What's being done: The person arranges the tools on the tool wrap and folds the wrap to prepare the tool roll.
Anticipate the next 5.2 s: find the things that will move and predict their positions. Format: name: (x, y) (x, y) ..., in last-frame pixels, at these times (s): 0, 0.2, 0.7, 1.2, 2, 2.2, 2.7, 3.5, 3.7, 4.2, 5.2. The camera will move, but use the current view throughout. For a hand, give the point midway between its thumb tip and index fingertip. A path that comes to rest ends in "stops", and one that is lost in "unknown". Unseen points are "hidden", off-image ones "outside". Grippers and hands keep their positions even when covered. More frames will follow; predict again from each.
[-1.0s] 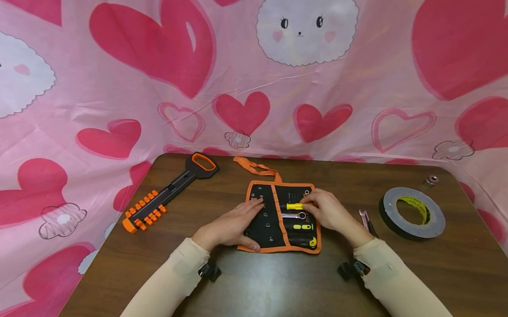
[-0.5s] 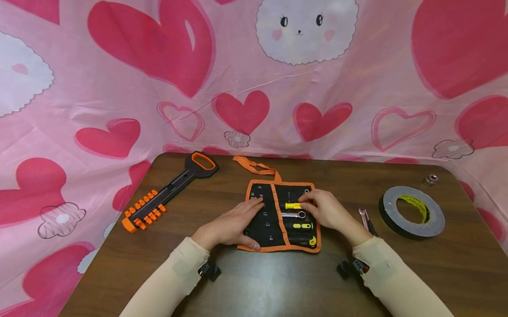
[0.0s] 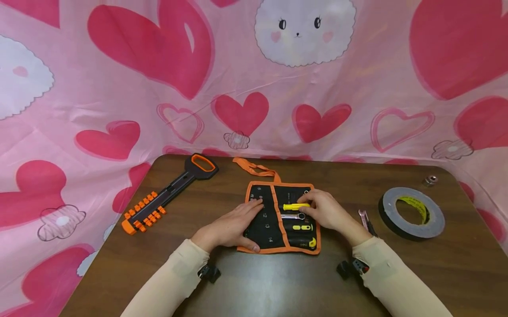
right hand: (299, 208) (297, 208) (294, 207) (293, 208) (300, 207) (306, 209) (320, 211) (345, 218) (350, 219) (362, 222) (376, 237)

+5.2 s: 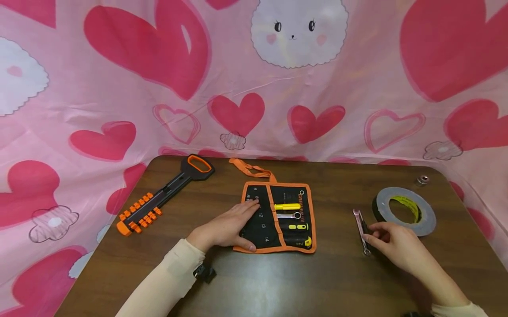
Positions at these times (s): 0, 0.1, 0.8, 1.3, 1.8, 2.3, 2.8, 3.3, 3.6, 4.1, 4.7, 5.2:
black-handled screwdriver: (365, 227) (365, 227) (367, 226) (362, 222) (353, 218) (343, 211) (329, 205) (311, 199) (307, 199) (298, 200) (291, 199) (287, 197)
right hand: (370, 236) (370, 237) (375, 237) (370, 233) (362, 228) (350, 219) (335, 211) (318, 204) (315, 202) (305, 199) (299, 198) (295, 196)

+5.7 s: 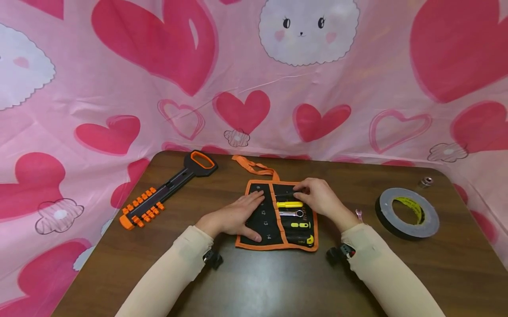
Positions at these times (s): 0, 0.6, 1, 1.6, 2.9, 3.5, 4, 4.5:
right hand: (295, 194) (290, 194) (288, 194) (287, 193) (333, 210) (344, 218) (354, 224) (362, 231)

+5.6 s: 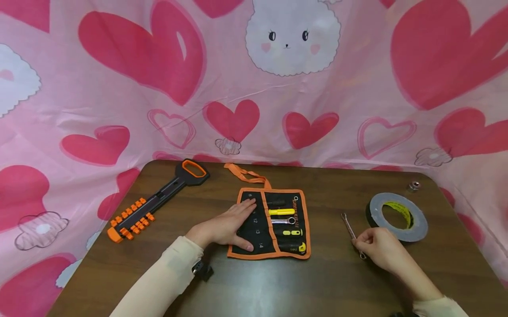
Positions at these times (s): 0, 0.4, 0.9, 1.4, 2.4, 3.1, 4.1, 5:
small silver combination wrench: (352, 235) (353, 230) (346, 220) (340, 215) (323, 205) (313, 200) (297, 194) (286, 192)
right hand: (358, 247) (359, 240) (356, 230) (350, 223) (335, 209) (323, 202) (307, 193) (295, 191)

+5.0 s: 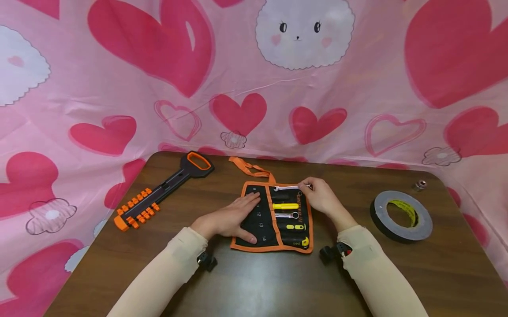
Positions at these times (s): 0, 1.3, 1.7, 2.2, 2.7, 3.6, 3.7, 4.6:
small silver combination wrench: (292, 188) (286, 190) (286, 189) (283, 190) (280, 189) (276, 190) stops
right hand: (300, 186) (292, 189) (294, 189) (296, 191) (296, 190) (289, 192) stops

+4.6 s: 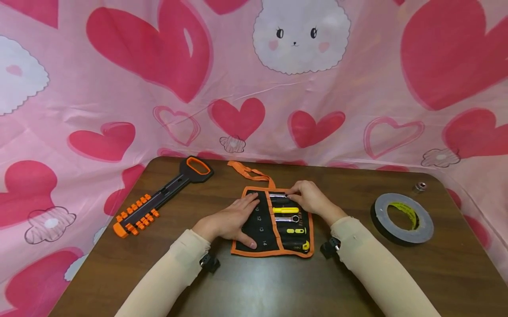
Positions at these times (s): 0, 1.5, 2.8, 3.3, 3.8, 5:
left hand: (259, 224) (257, 217) (245, 249) (245, 241) (245, 230) (246, 214)
right hand: (288, 197) (307, 240) (302, 253) (301, 252) (304, 245) (304, 225)

